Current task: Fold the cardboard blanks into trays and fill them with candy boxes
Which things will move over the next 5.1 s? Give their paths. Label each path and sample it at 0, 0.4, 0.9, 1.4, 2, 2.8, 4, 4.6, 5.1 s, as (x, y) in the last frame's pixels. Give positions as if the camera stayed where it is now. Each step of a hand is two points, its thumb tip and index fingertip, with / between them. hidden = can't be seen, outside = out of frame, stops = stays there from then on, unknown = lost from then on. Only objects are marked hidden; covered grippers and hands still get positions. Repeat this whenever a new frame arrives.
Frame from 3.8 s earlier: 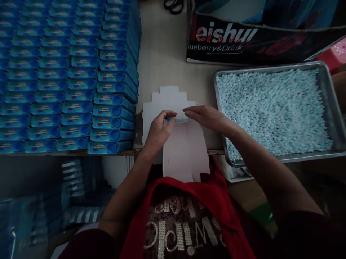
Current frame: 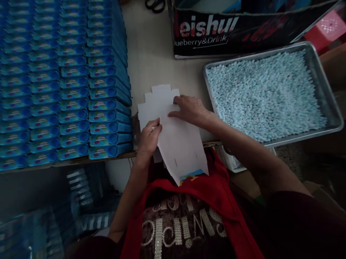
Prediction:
teal cardboard tray folded from a blank: (182, 147) (183, 148) (191, 154) (186, 147) (185, 145) (180, 151) (178, 133) (178, 128) (182, 129)
left hand: (161, 127)/(163, 120) (166, 127)/(168, 119) (179, 133)/(181, 125) (174, 123)/(168, 113) (169, 117)/(166, 123) (160, 130)/(160, 123) (175, 138)/(171, 144) (177, 144)/(169, 141) (165, 134)/(172, 138)
right hand: (172, 114)/(176, 104) (173, 113)/(179, 103) (193, 124)/(187, 122) (188, 121)/(182, 113) (189, 125)/(191, 115) (161, 125)/(166, 121) (163, 126)/(156, 122) (183, 143)/(184, 142) (194, 139)/(181, 137)

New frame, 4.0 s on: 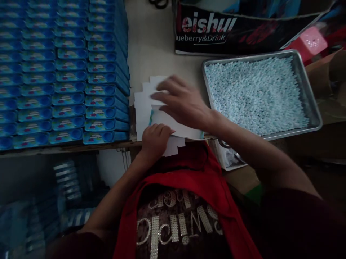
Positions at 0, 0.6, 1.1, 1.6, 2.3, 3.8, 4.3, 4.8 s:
teal cardboard tray folded from a blank: (176, 124) (174, 121) (178, 120) (171, 120) (165, 120) hidden hidden (184, 76)
stack of flat cardboard blanks: (147, 106) (147, 106) (147, 106) (147, 106) (147, 106) hidden (62, 208) (66, 190)
left hand: (172, 128)/(168, 134) (173, 136)/(166, 133) (163, 125)/(169, 129) (172, 99)/(171, 106) (162, 124)/(158, 126) unknown
right hand: (162, 113)/(154, 109) (180, 135)/(181, 134) (191, 128)/(178, 126) (197, 118)/(188, 122) (175, 134)/(168, 129) unknown

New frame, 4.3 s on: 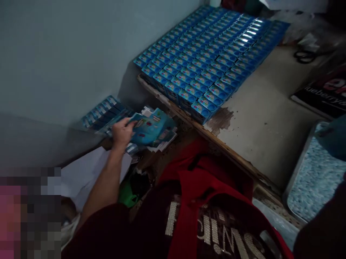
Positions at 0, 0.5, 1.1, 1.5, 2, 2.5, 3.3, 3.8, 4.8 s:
teal cardboard tray folded from a blank: hidden (302, 118) (265, 99) stops
stack of flat cardboard blanks: (149, 127) (172, 120) (218, 107) hidden hidden hidden hidden hidden hidden
teal cardboard tray: hidden hidden hidden hidden outside (311, 94) (297, 107) (297, 107) (282, 109)
teal cardboard tray: hidden hidden hidden hidden outside (267, 133) (264, 124) stops
teal cardboard tray: hidden hidden hidden hidden outside (261, 124) (234, 147) (237, 139) (240, 128)

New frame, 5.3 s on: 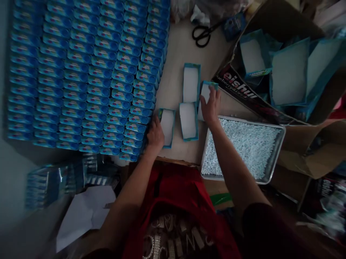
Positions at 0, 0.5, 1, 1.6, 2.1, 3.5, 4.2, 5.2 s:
teal cardboard tray: (207, 101) (207, 101) (200, 95) (194, 104) (194, 104) (194, 104) (194, 104) (202, 101)
teal cardboard tray: (189, 121) (181, 138) (178, 131) (175, 140) stops
bunch of blue candy boxes: hidden (132, 148) (132, 148) (134, 151) (158, 159) (204, 88) (204, 88) (206, 84)
bunch of blue candy boxes: hidden (137, 128) (137, 128) (137, 128) (137, 128) (141, 128) (192, 122) (200, 109)
left hand: (157, 127)/(155, 115) (169, 141)/(168, 133) (183, 146)/(185, 137) (127, 153)/(131, 143) unknown
right hand: (202, 95)/(208, 88) (185, 144)/(188, 140) (191, 99)/(197, 87) (130, 162)/(132, 142) (157, 168)/(155, 144) (136, 137)/(141, 120) (185, 134)/(189, 119) (204, 81)/(205, 69)

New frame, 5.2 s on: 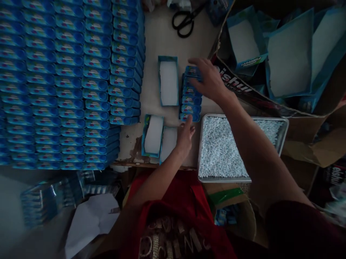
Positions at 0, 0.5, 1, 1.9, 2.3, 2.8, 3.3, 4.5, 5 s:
teal cardboard tray folded from a blank: (169, 81) (169, 81) (169, 81) (169, 81) (169, 81) (171, 92) (168, 90) (166, 91) (171, 92)
teal cardboard tray: (189, 101) (199, 101) (197, 97) (192, 98) stops
bunch of blue candy boxes: (192, 81) (216, 101) (197, 106) (192, 105) stops
bunch of blue candy boxes: (190, 109) (184, 115) (202, 79) (195, 79) stops
bunch of blue candy boxes: (125, 112) (125, 112) (125, 112) (124, 108) (137, 106) (173, 65) (176, 59) stops
bunch of blue candy boxes: (125, 82) (125, 82) (125, 82) (125, 82) (125, 82) (125, 82) (125, 82) (171, 91) (172, 92)
left hand: (191, 115)/(192, 120) (184, 119)/(180, 112) (192, 92)/(190, 82) (140, 165)/(146, 164) (157, 144)/(162, 142) (172, 102)/(166, 101) (158, 129)/(162, 122) (165, 105)/(167, 103) (167, 94)/(168, 95)
right hand: (188, 78)/(188, 63) (215, 87)/(222, 97) (196, 117)/(197, 119) (128, 120)/(110, 96) (140, 117)/(133, 81) (165, 77)/(168, 44) (115, 101)/(113, 73) (167, 98)/(161, 77) (170, 55)/(168, 49)

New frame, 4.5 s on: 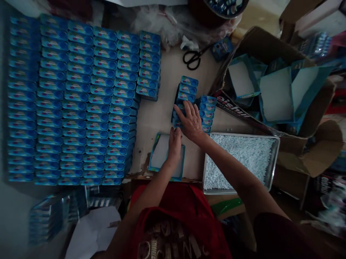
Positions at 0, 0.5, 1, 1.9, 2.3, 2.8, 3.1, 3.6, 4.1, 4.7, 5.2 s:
teal cardboard tray folded from a blank: (177, 114) (181, 114) (184, 102) (209, 114) stops
teal cardboard tray: (159, 153) (159, 153) (159, 153) (161, 152) (159, 133) (158, 131) (159, 138) (159, 137) (156, 138) stops
bunch of blue candy boxes: (187, 89) (187, 89) (208, 104) (223, 103) stops
bunch of blue candy boxes: (183, 115) (182, 114) (169, 101) (211, 130) stops
bunch of blue candy boxes: (148, 83) (148, 83) (148, 83) (148, 83) (146, 86) (148, 85) (155, 123) stops
bunch of blue candy boxes: (150, 57) (150, 57) (150, 57) (150, 57) (150, 57) (150, 57) (150, 57) (150, 57) (150, 59) (152, 96) (158, 149)
left hand: (178, 127)/(178, 124) (179, 117)/(178, 116) (177, 98)/(167, 95) (153, 153)/(148, 148) (149, 140)/(151, 138) (149, 138)/(149, 131) (149, 138)/(149, 130) (150, 139)/(149, 133) (154, 155)/(154, 148) (168, 167)/(161, 161) (167, 167)/(161, 160)
right hand: (179, 121)/(175, 105) (184, 90)/(182, 83) (223, 98)/(210, 108) (156, 118)/(156, 107) (149, 98)/(146, 75) (149, 98)/(149, 69) (160, 133)/(155, 110) (146, 115)/(148, 88) (144, 75)/(146, 50) (149, 112)/(158, 72) (159, 158)/(153, 147)

